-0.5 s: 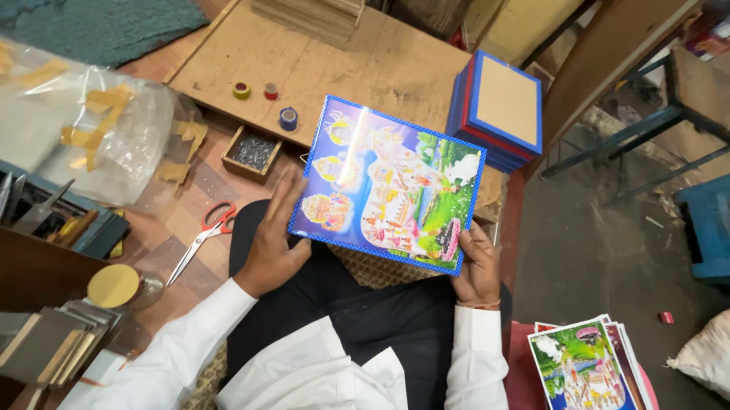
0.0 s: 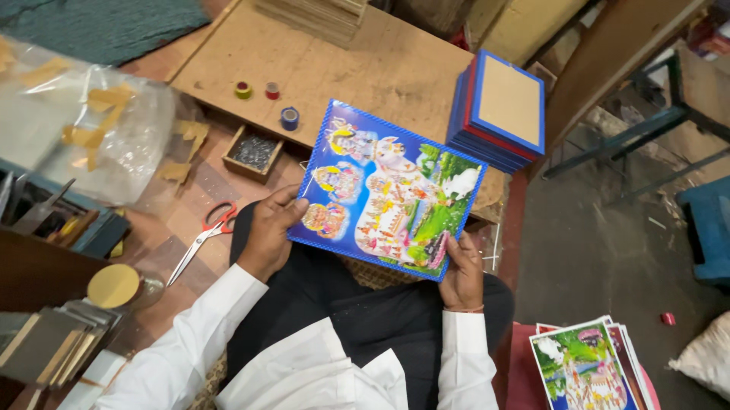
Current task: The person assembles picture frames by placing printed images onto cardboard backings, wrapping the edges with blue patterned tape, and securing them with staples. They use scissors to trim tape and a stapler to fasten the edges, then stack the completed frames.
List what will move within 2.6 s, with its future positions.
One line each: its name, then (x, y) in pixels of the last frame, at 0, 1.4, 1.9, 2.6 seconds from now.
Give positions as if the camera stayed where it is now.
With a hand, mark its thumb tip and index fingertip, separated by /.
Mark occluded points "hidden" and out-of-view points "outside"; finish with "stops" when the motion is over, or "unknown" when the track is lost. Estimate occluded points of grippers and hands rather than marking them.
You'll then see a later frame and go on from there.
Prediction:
blue-edged framed deity picture: (387, 190) (498, 125) (474, 148) (536, 80)
left hand: (305, 203)/(313, 188) (448, 190)/(455, 161) (430, 191)/(425, 151) (505, 97)/(503, 79)
right hand: (451, 239)/(447, 223) (510, 193)/(506, 180) (496, 206)/(490, 191) (556, 138)/(563, 126)

